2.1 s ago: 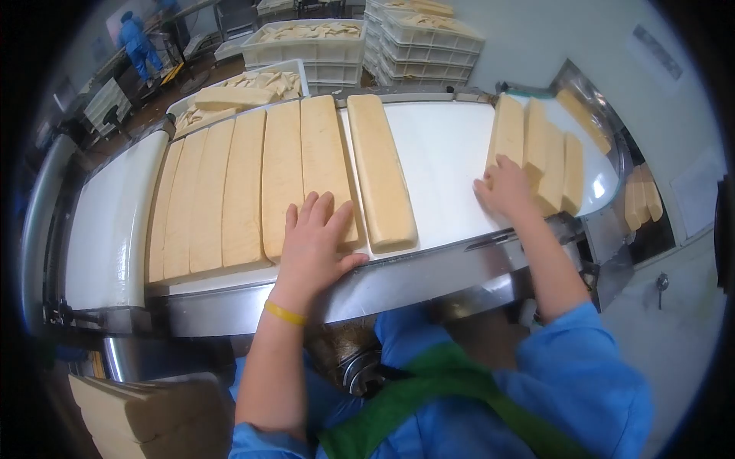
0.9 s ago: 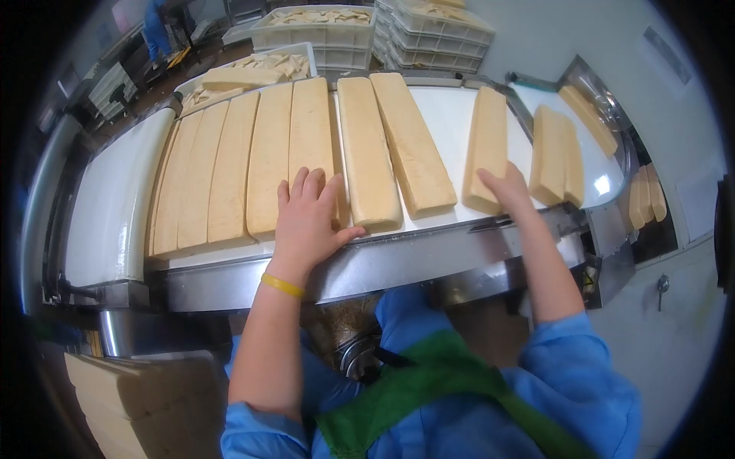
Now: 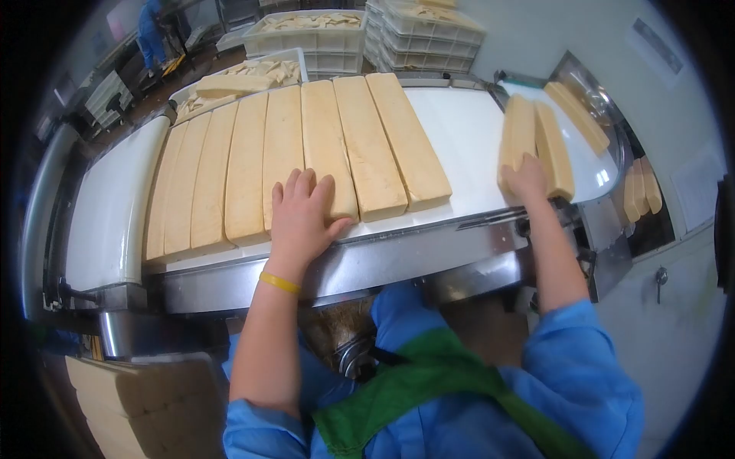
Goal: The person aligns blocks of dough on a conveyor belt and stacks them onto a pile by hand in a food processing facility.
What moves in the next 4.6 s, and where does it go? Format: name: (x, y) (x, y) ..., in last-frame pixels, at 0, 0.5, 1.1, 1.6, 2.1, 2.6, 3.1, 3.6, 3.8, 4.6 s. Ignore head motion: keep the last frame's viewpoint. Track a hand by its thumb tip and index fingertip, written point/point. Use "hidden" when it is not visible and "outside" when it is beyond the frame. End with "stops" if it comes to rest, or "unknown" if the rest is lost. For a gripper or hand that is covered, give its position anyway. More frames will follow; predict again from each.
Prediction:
long beige dough block: (327, 147) (317, 145) (307, 148) (301, 152) (292, 150) (281, 146) (279, 153) (273, 154) (270, 155) (257, 153)
long beige dough block: (517, 143) (453, 136) (447, 135) (452, 139) (327, 150) stops
long beige dough block: (554, 149) (541, 141) (518, 138) (518, 138) (511, 131) (434, 131) (432, 130) (428, 133) (426, 133) (399, 136)
left hand: (343, 221)/(328, 180) (346, 221)/(329, 181) (341, 218)/(318, 179) (330, 223)/(314, 182) (327, 224)/(312, 183) (318, 229)/(303, 186) (292, 233)/(280, 199) stops
right hand: (509, 167)/(522, 161) (552, 166)/(555, 171) (441, 171)/(457, 142) (467, 173)/(478, 158) (495, 155)/(511, 137) (445, 158)/(451, 143) (436, 220)/(438, 200) (431, 222)/(432, 201) (431, 223)/(432, 202) (433, 223)/(433, 212)

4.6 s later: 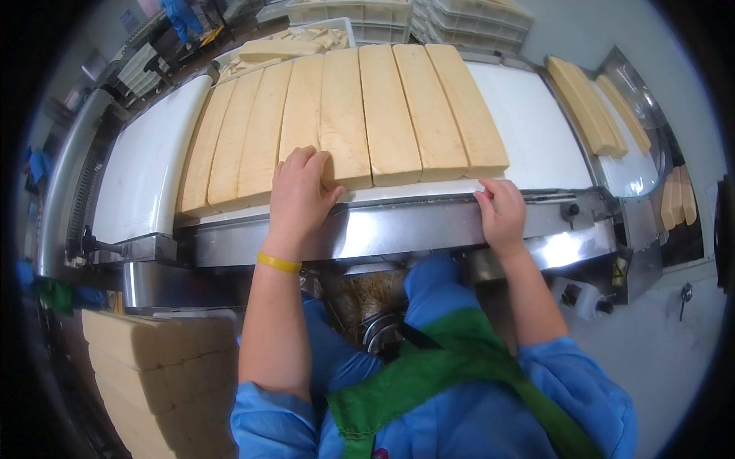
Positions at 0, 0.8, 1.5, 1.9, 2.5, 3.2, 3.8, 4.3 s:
long beige dough block: (302, 115) (281, 130) stops
long beige dough block: (579, 106) (579, 106) (557, 95) (547, 122) (407, 111) stops
long beige dough block: (598, 110) (598, 110) (598, 110) (598, 110) (598, 110) (572, 107) (556, 116) (448, 105)
left hand: (334, 188)/(326, 154) (357, 182)/(352, 153) (384, 179)/(372, 147) (385, 181)/(373, 144) (377, 183)/(368, 149) (368, 187)/(354, 153) (364, 186)/(348, 150) (360, 191)/(338, 156)
right hand: (482, 193)/(483, 181) (560, 130)/(562, 121) (563, 135)/(580, 138) (560, 143)/(569, 135) (533, 116)/(538, 104) (589, 141)/(604, 139) (545, 141)/(553, 124) (497, 144)/(495, 124)

